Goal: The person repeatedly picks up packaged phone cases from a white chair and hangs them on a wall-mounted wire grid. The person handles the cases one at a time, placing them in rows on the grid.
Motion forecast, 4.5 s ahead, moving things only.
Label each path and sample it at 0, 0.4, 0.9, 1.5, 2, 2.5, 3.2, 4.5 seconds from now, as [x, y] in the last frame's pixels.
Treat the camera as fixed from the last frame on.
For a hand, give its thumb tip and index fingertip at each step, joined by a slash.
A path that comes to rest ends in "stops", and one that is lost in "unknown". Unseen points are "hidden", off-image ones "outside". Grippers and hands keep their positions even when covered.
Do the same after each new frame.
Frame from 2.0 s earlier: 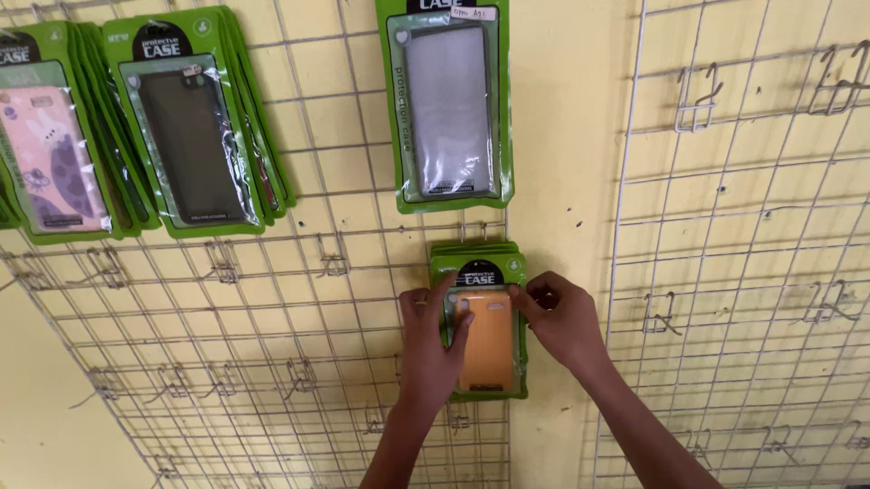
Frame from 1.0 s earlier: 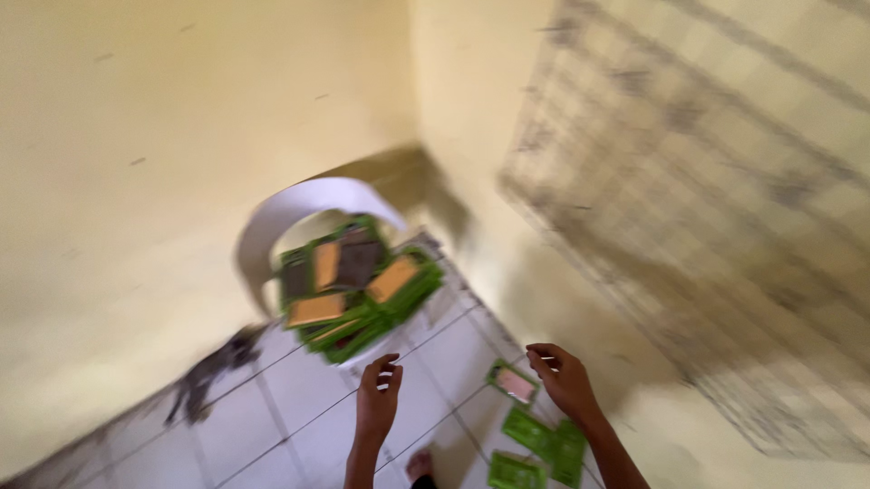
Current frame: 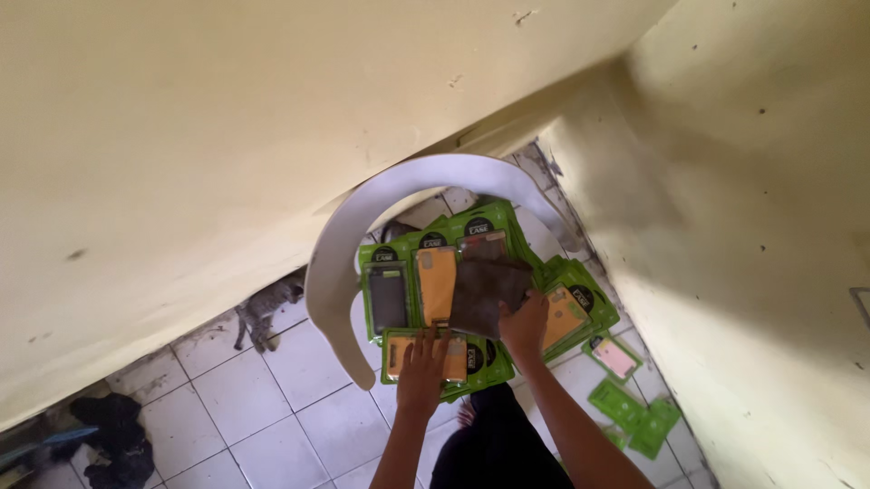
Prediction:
orange phone case in green package: [435, 357] [438, 348] [438, 411] [349, 459] [377, 483] outside [335, 375] [429, 444]
dark brown cloth: [487, 296] [494, 296] [501, 426] outside outside outside outside [486, 311]
left hand: [432, 375]/[445, 328] [448, 373]/[450, 317] [423, 384]/[456, 373] [288, 392]/[397, 392] outside/[369, 428] outside [238, 342]/[317, 317] [398, 399]/[432, 402]
right hand: [502, 303]/[528, 291] [510, 306]/[515, 311] [478, 429]/[526, 395] outside outside outside outside [520, 398]/[510, 377]

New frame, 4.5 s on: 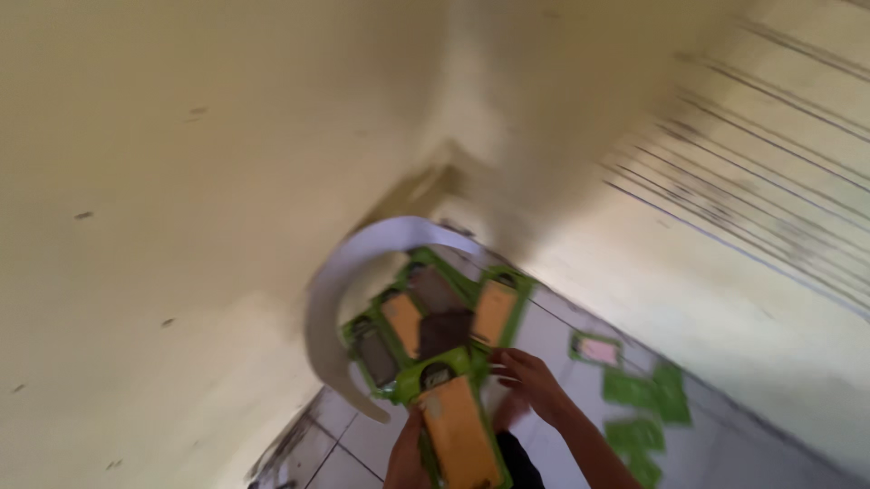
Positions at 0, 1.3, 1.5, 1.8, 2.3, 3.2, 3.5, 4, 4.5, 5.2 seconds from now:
orange phone case in green package: [455, 428] outside outside outside outside outside outside hidden hidden hidden
dark brown cloth: [444, 333] [444, 333] [444, 333] [444, 333] [444, 333] [444, 333] [444, 333] [444, 333] [444, 333] [479, 323]
left hand: [412, 405]/[441, 397] outside outside unknown
right hand: [505, 359]/[496, 354] outside outside unknown

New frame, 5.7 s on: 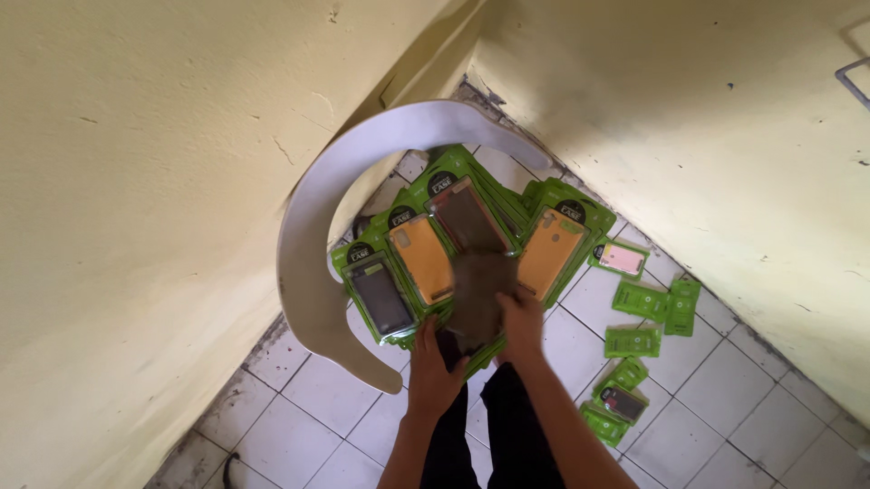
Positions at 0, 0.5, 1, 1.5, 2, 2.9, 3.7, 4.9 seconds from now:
black phone case in green package: [455, 345] [471, 324] [465, 372] [440, 463] [426, 448] [441, 448] [303, 330] [391, 447]
dark brown cloth: [481, 295] [562, 352] [620, 414] outside outside hidden outside [465, 300]
left hand: [468, 359]/[435, 316] [469, 365]/[438, 317] [458, 409]/[445, 350] outside/[490, 465] outside outside [94, 403]/[213, 345] [335, 439]/[385, 423]
right hand: [502, 295]/[504, 291] [589, 346]/[581, 335] [614, 395]/[620, 363] outside outside outside outside [499, 305]/[502, 283]

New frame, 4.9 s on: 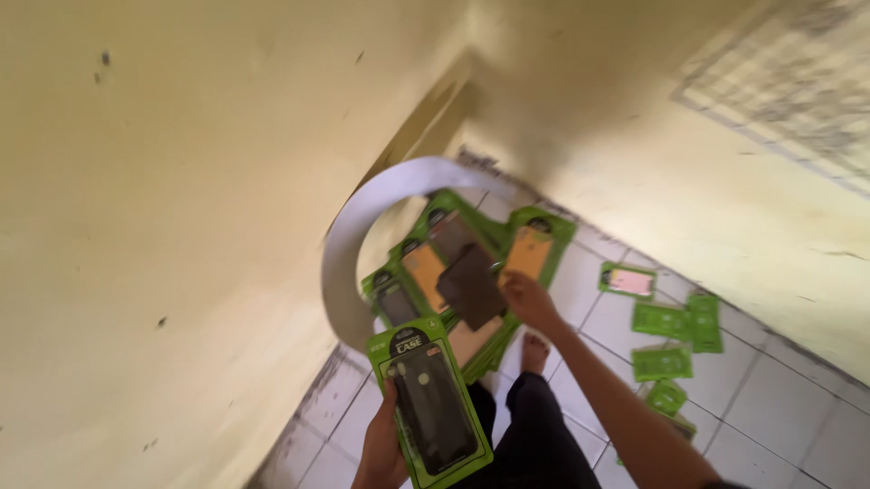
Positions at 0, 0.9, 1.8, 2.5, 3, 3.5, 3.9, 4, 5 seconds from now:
black phone case in green package: [432, 405] [753, 464] outside outside outside outside outside outside hidden
dark brown cloth: [473, 285] hidden hidden hidden hidden hidden [557, 343] [557, 343] [467, 257]
left hand: [386, 383]/[422, 373] outside unknown
right hand: [502, 288]/[503, 272] outside unknown

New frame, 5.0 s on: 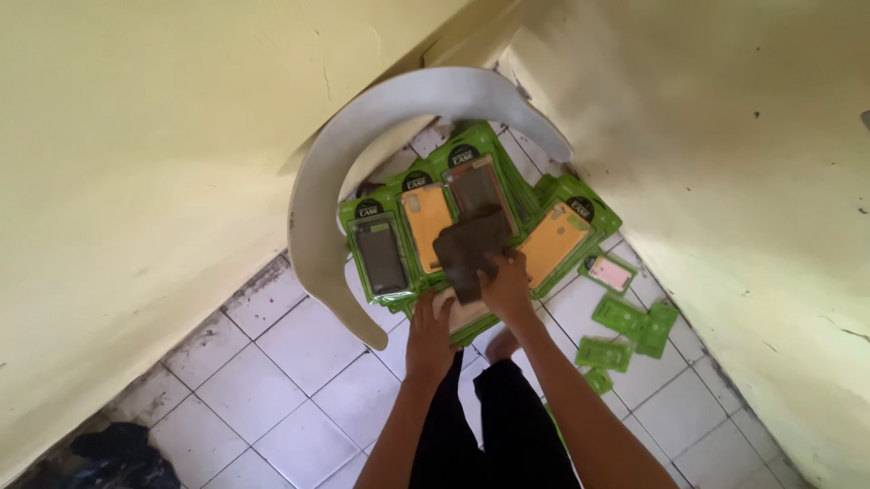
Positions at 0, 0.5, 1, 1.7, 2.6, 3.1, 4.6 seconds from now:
pale pink phone case in green package: [462, 311] [471, 312] [495, 348] [659, 398] [626, 403] [691, 441] [337, 373]
dark brown cloth: [473, 251] [486, 259] [785, 453] outside outside outside [477, 337]
left hand: [459, 346]/[450, 298] [460, 346]/[446, 299] [471, 387]/[471, 336] [538, 437]/[608, 379] [532, 391]/[646, 354] [624, 444]/[536, 315] [277, 355]/[324, 329]
right hand: [482, 278]/[489, 257] [509, 283]/[508, 274] [676, 421]/[686, 394] outside outside outside [491, 337]/[494, 323]

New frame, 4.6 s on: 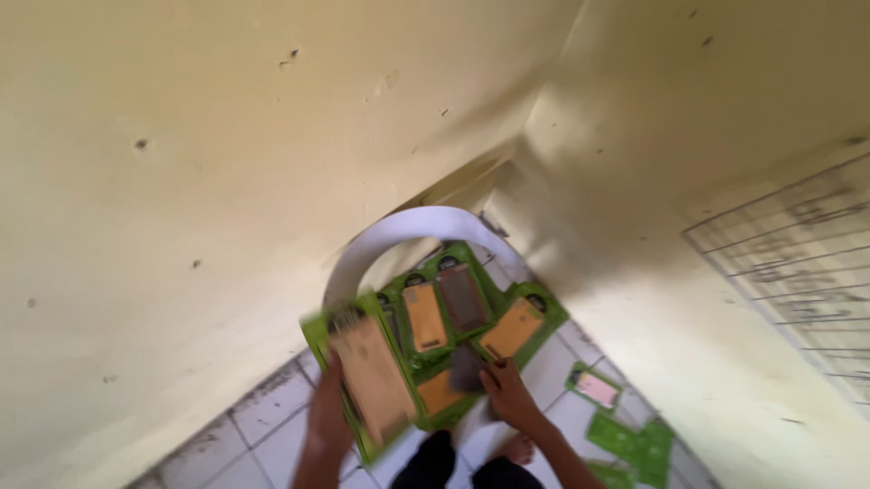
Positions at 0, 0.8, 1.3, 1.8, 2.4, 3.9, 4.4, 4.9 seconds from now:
pale pink phone case in green package: [367, 378] [428, 402] outside outside hidden hidden hidden hidden
dark brown cloth: [469, 368] [444, 322] [444, 322] [444, 322] [444, 322] [444, 322] [444, 322] [478, 333]
left hand: [329, 358]/[359, 348] [402, 378]/[412, 383] [671, 487]/[667, 468] outside unknown
right hand: [481, 374]/[484, 366] [504, 352]/[498, 344] outside outside unknown

